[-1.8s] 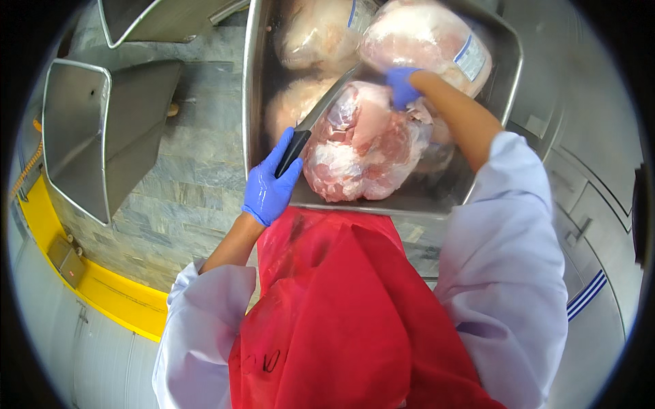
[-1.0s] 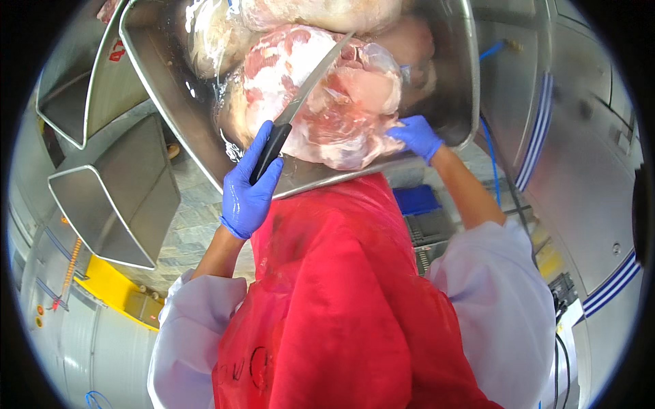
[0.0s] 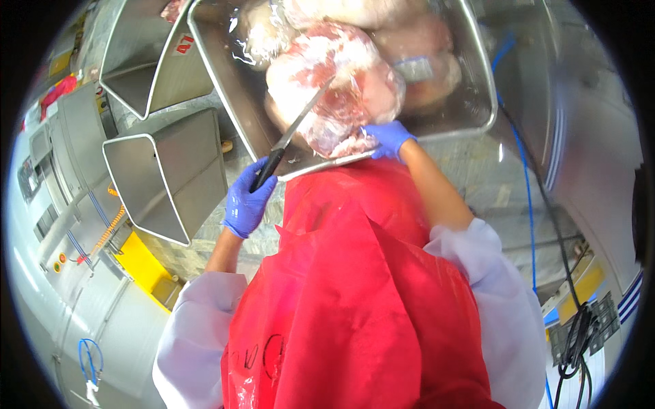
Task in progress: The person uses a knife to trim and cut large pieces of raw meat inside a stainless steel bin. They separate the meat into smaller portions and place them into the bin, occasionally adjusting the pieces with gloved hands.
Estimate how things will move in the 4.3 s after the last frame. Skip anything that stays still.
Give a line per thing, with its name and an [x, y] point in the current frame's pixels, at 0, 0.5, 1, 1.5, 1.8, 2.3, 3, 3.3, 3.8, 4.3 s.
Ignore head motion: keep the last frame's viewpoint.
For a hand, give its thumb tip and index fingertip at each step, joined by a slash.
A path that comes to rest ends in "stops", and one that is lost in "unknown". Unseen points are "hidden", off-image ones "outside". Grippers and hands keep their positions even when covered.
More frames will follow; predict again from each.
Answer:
black-handled butcher knife: [291, 131] [289, 112] [267, 109] [279, 118] [292, 116] [293, 117] [291, 126] [277, 124] [270, 115] [293, 145]
large unwrapped raw pork leg: [333, 90] [346, 84] [334, 62] [330, 68] [330, 67] [326, 69] [328, 75] [312, 76] [331, 84] [345, 77]
left hand: [273, 178]/[266, 162] [306, 132]/[311, 138] [294, 114]/[306, 116] [308, 124]/[316, 125] [327, 125]/[332, 133] [337, 121]/[334, 132] [333, 129]/[336, 137] [297, 119]/[304, 130] [280, 125]/[284, 125] [306, 194]/[294, 178]
right hand: [360, 124]/[365, 133] [369, 126]/[367, 130] [359, 102]/[355, 105] [362, 95]/[358, 97] [363, 94]/[359, 96] [360, 92]/[355, 93] [317, 86]/[312, 86] [306, 69]/[304, 58] [314, 74]/[315, 36] [326, 34]/[343, 15]

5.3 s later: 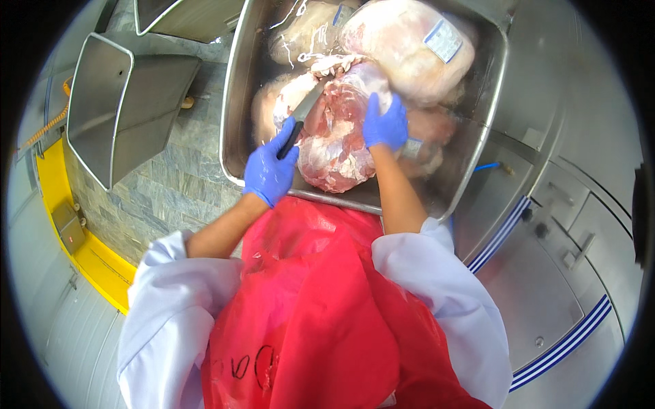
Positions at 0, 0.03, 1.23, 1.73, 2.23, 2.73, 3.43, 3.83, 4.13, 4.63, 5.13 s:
black-handled butcher knife: [301, 115] [304, 115] [295, 75] [297, 102] [311, 98] [271, 94] [208, 95] [193, 145] [190, 137] [218, 143] [223, 80]
large unwrapped raw pork leg: [340, 125] [341, 124] [333, 120] [337, 121] [341, 123] [338, 122] [336, 123] [344, 100] [333, 105] [334, 130] [327, 123]
left hand: [295, 148]/[291, 121] [298, 150]/[293, 122] [269, 85]/[282, 70] [286, 134]/[288, 109] [304, 131]/[308, 106] [282, 34]/[285, 27] [184, 109]/[184, 100] [170, 165]/[174, 158] [167, 162]/[170, 152] [186, 170]/[189, 153] [189, 94]/[211, 70]
right hand: [373, 96]/[396, 97] [374, 97]/[397, 98] [376, 100]/[398, 102] [377, 100]/[397, 104] [378, 103]/[398, 106] [385, 103]/[400, 106] [332, 73]/[347, 70] [343, 78]/[345, 76] [335, 73]/[336, 72] [324, 69]/[325, 68] [355, 58]/[356, 51]

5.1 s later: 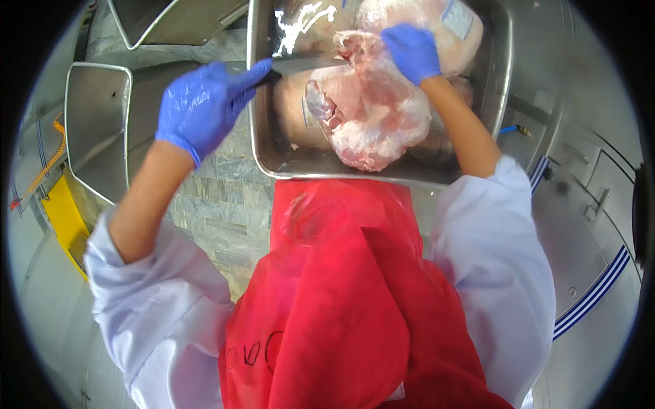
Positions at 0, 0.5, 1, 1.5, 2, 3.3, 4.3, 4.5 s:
black-handled butcher knife: [285, 74] [308, 87] [330, 146] [332, 125] [315, 107] [396, 54] [434, 52] [393, 59]
left hand: [246, 91]/[269, 65] [262, 98]/[273, 85] [297, 189]/[312, 156] [295, 163]/[321, 134] [253, 139]/[299, 119] [358, 48]/[381, 40] [432, 41]/[436, 44] [368, 52]/[389, 51]
right hand: [386, 43]/[384, 36] [410, 93]/[413, 96] [408, 107]/[415, 112] [419, 107]/[419, 111] [415, 97]/[423, 100] [409, 106]/[422, 112] [396, 100]/[416, 101] [393, 91]/[423, 94]

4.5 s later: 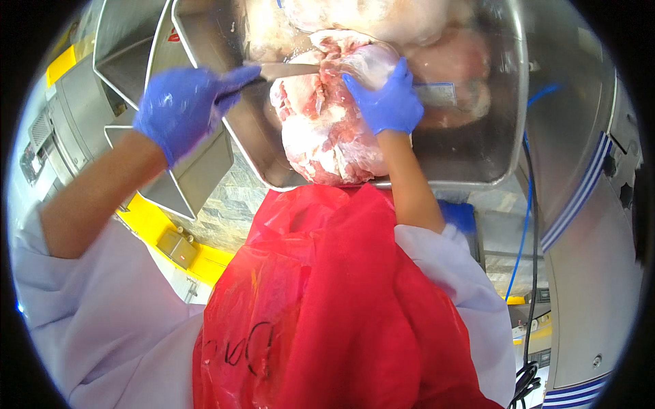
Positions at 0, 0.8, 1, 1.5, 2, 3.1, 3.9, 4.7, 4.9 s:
black-handled butcher knife: [273, 72] [275, 108] [275, 112] [284, 110] [294, 109] [286, 135] [276, 93] [321, 129] [319, 135]
large unwrapped raw pork leg: [333, 110] [338, 109] [338, 104] [352, 101] [338, 112] [344, 105] [339, 114] [347, 103] [346, 101]
left hand: [230, 93]/[260, 68] [252, 153]/[261, 126] [251, 159]/[261, 130] [274, 123]/[269, 116] [270, 165]/[287, 124] [268, 178]/[288, 143] [248, 115]/[263, 90] [317, 180]/[318, 150] [328, 181]/[320, 150]
right hand: [350, 79]/[405, 62] [359, 73]/[414, 57] [367, 74]/[418, 60] [365, 81]/[414, 66] [356, 77]/[412, 64] [373, 88]/[424, 76] [348, 76]/[399, 55] [375, 86]/[430, 77] [376, 84]/[429, 75]

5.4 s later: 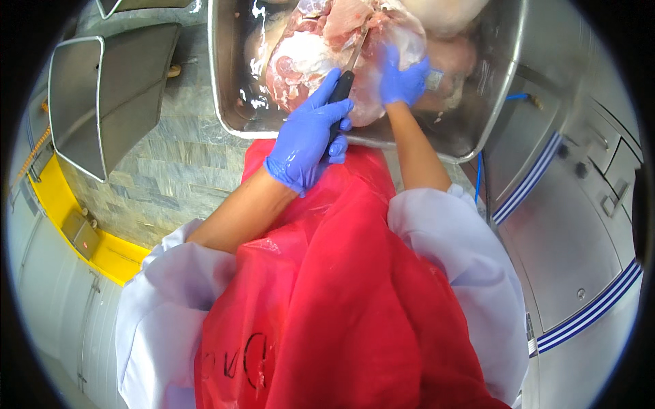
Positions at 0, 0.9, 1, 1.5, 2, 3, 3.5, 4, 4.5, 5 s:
black-handled butcher knife: [350, 70] [346, 47] [346, 45] [339, 61] [344, 21] [323, 62] [335, 52] [347, 34] [341, 50] [355, 39]
large unwrapped raw pork leg: [343, 56] [343, 34] [336, 51] [335, 58] [336, 64] [336, 65] [339, 62] stops
left hand: [349, 101]/[339, 77] [368, 64]/[361, 47] [347, 83]/[343, 50] [335, 115]/[334, 71] [295, 54]/[324, 21] [295, 112]/[322, 71] [309, 97]/[336, 61] [330, 62]/[352, 41] [317, 88]/[342, 56] [347, 59]/[367, 37]
right hand: [391, 47]/[428, 54] [388, 18]/[401, 23] [389, 16]/[400, 22] [396, 20]/[404, 26] [393, 25]/[404, 30] [401, 24]/[415, 33] [408, 36]/[420, 42] [404, 40]/[414, 46] [406, 43]/[414, 47] [404, 45]/[414, 49]

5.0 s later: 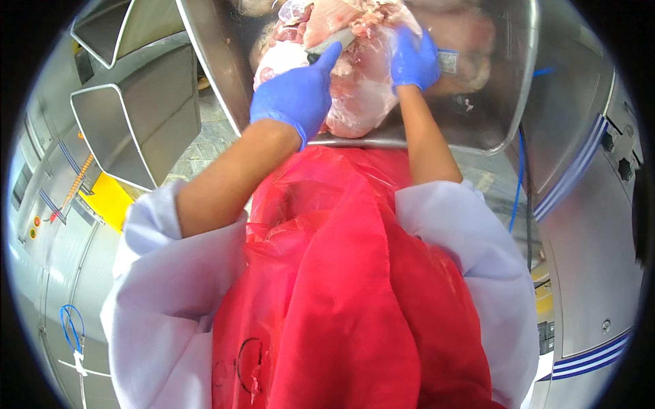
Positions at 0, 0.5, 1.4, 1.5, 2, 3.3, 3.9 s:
black-handled butcher knife: [326, 48] [327, 56] [326, 52] [326, 51] [326, 48] [262, 104] [261, 100]
large unwrapped raw pork leg: [346, 63] [343, 62] [335, 74] [326, 67] [339, 60] [332, 61] [344, 61]
left hand: [323, 73]/[339, 42] [314, 96]/[332, 59] [334, 43]/[315, 39] [355, 33]/[337, 29] [331, 83]/[333, 47] [260, 162]/[251, 110] [258, 162]/[251, 108]
right hand: [403, 29]/[419, 30] [405, 28]/[420, 29] [397, 18]/[413, 16] [396, 21]/[411, 18] [393, 13]/[409, 10] outside outside

